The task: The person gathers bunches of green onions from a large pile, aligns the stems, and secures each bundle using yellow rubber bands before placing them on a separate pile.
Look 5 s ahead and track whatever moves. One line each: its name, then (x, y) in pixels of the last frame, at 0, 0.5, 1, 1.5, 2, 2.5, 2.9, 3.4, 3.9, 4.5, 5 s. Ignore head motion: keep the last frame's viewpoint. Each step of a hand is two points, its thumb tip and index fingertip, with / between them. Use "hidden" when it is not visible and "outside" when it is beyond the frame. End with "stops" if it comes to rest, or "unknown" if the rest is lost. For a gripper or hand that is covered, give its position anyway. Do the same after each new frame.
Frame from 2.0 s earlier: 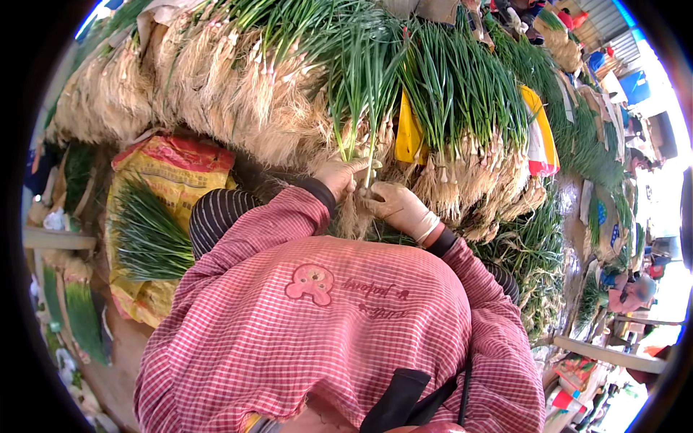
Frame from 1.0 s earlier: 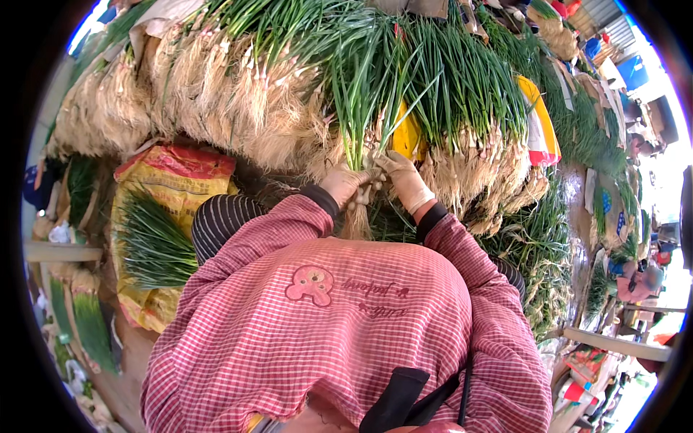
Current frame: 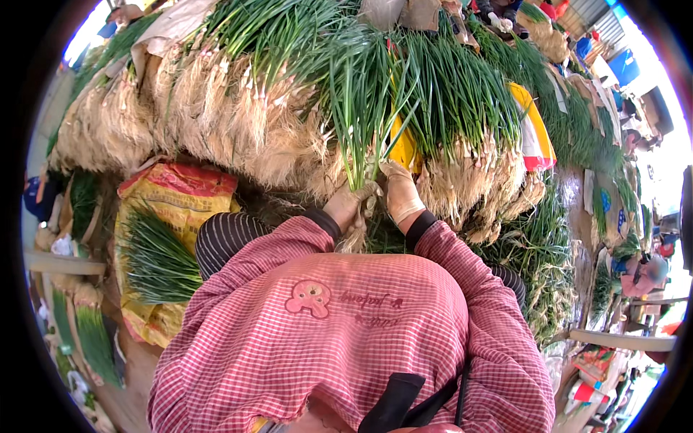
bunch of green onions: (357, 143) (337, 135) (351, 145) (351, 149) (343, 133) (334, 139) (343, 143) (354, 142) (338, 144) (346, 143) (353, 137)
left hand: (374, 187)/(378, 196) (355, 164)/(360, 170) (377, 191)/(377, 193) (373, 187)/(373, 197) (366, 165)/(372, 172) (369, 171)/(374, 172) (369, 179)/(378, 187) (371, 180)/(376, 186) (365, 175)/(363, 191) (364, 183)/(365, 193) (376, 187)/(369, 196)
right hand: (383, 163)/(375, 162) (432, 186)/(425, 178) (384, 181)/(385, 182) (378, 164)/(372, 160) (446, 142)/(448, 138) (422, 143)/(415, 141) (407, 161)/(406, 158) (377, 167)/(367, 163) (388, 177)/(387, 176) (388, 189)/(370, 172) (378, 172)/(373, 168)

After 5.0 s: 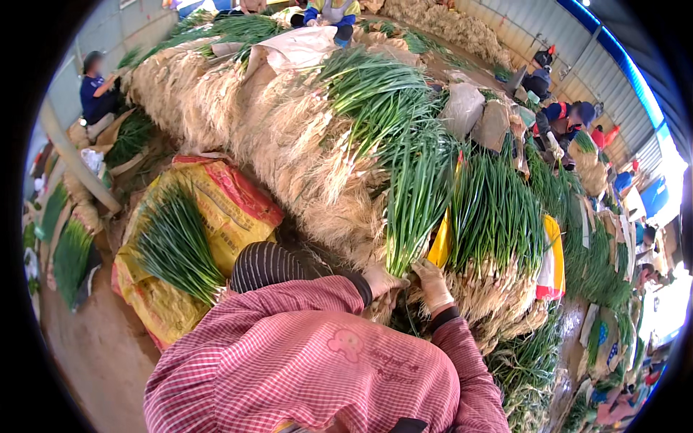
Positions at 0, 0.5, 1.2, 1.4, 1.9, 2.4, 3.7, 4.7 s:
bunch of green onions: (407, 229) (409, 228) (395, 224) (386, 220) (394, 225) (395, 235) (398, 229) (395, 218)
left hand: (410, 278)/(401, 284) (414, 269)/(415, 279) (401, 256)/(406, 262) (397, 245)/(402, 255) (403, 253)/(414, 247) (404, 272)/(406, 277) (403, 256)/(405, 263) (402, 251)/(415, 247)
right hand: (415, 266)/(412, 261) (427, 261)/(424, 249) (416, 328)/(419, 324) (452, 258)/(458, 258) (472, 251)/(464, 250) (445, 262)/(446, 263) (397, 314)/(390, 308) (459, 252)/(457, 252)

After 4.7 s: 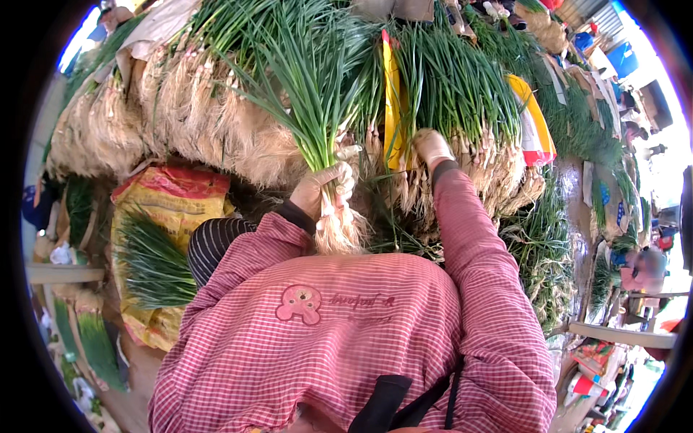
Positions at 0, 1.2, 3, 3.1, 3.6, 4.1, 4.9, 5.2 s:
bunch of green onions: (316, 132) (311, 138) (308, 147) (308, 147) (314, 140) (323, 146) (348, 148) (348, 151)
left hand: (339, 166)/(357, 153) (325, 152)/(338, 151) (328, 189)/(345, 175) (329, 187)/(345, 175) (332, 171)/(341, 162) (347, 179)/(356, 170) (354, 194)/(363, 195) (357, 191)/(369, 191)
right hand: (417, 136)/(416, 137) (554, 226)/(558, 219) (402, 214)/(411, 215) (402, 199)/(411, 199) (407, 178)/(410, 178) (416, 158)/(412, 148) (532, 212)/(533, 206) (387, 167)/(377, 164)

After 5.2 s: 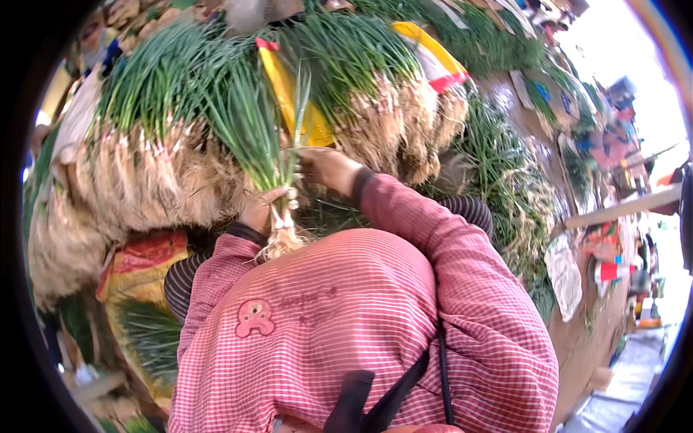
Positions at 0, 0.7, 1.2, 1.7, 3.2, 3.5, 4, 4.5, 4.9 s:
bunch of green onions: (261, 154) (263, 161) (256, 159) (253, 161) (254, 141) (251, 146) (250, 153) (232, 158) (248, 161)
left hand: (283, 185)/(295, 181) (274, 176)/(291, 181) (291, 190)/(293, 173) (284, 186)/(294, 188) (292, 181)/(294, 183) (288, 171)/(299, 175) (283, 178)/(287, 162) (261, 177)/(268, 176) (284, 185)/(292, 187)
right hand: (304, 153)/(295, 154) (307, 194)/(307, 187) (339, 167)/(355, 161) (319, 205)/(316, 200) (300, 150)/(285, 140) (295, 146)/(287, 144) (335, 204)/(331, 193) (345, 160)/(353, 156) (311, 218)/(311, 214)

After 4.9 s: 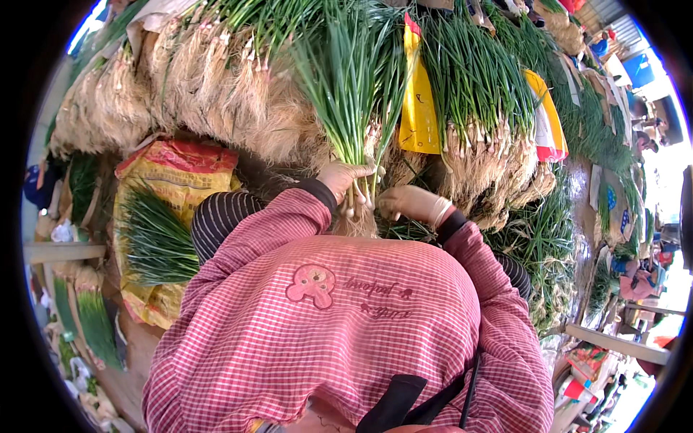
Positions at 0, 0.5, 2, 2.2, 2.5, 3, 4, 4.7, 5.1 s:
bunch of green onions: (349, 124) (360, 128) (354, 125) (356, 127) (362, 128) (358, 126) (355, 112) (335, 110) (342, 120)
left hand: (373, 167)/(377, 172) (378, 172)/(386, 168) (372, 154)/(381, 146) (372, 163)/(386, 156) (376, 179)/(372, 185) (367, 168)/(375, 161) (362, 151)/(385, 141) (357, 146)/(365, 145) (365, 155)/(370, 160)
right hand: (380, 210)/(379, 205) (399, 184)/(404, 177) (410, 220)/(416, 219) (408, 163)/(406, 167) (379, 166)/(380, 165) (414, 179)/(413, 175) (448, 150)/(445, 134) (462, 127)/(456, 127) (390, 168)/(387, 173)

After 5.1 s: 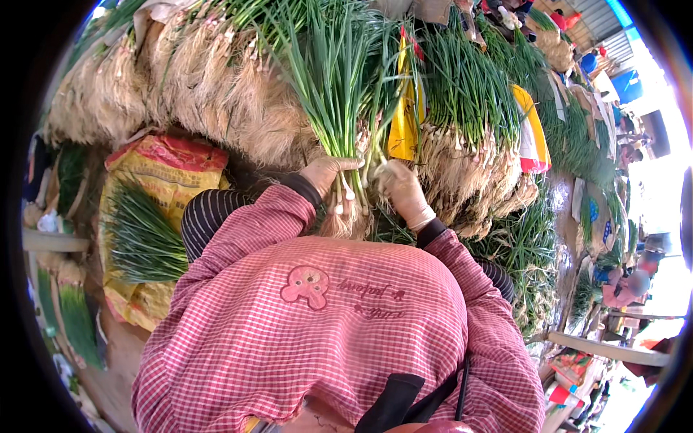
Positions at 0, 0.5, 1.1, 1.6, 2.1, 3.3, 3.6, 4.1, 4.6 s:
bunch of green onions: (337, 124) (342, 124) (317, 112) (323, 117) (336, 122) (363, 135) (355, 132) (345, 121) (357, 121)
left hand: (357, 160)/(362, 165) (361, 172)/(367, 179) (326, 141)/(341, 132) (339, 145)/(347, 138) (361, 168)/(361, 172) (375, 168)/(381, 174) (374, 163)/(379, 167) (366, 152)/(374, 154) (366, 156)/(393, 151)
right hand: (380, 173)/(377, 179) (371, 145)/(367, 151) (385, 174)/(391, 170) (432, 144)/(433, 136) (383, 155)/(381, 153) (391, 178)/(390, 161) (423, 179)/(423, 172) (431, 220)/(428, 209) (429, 153)/(425, 143)

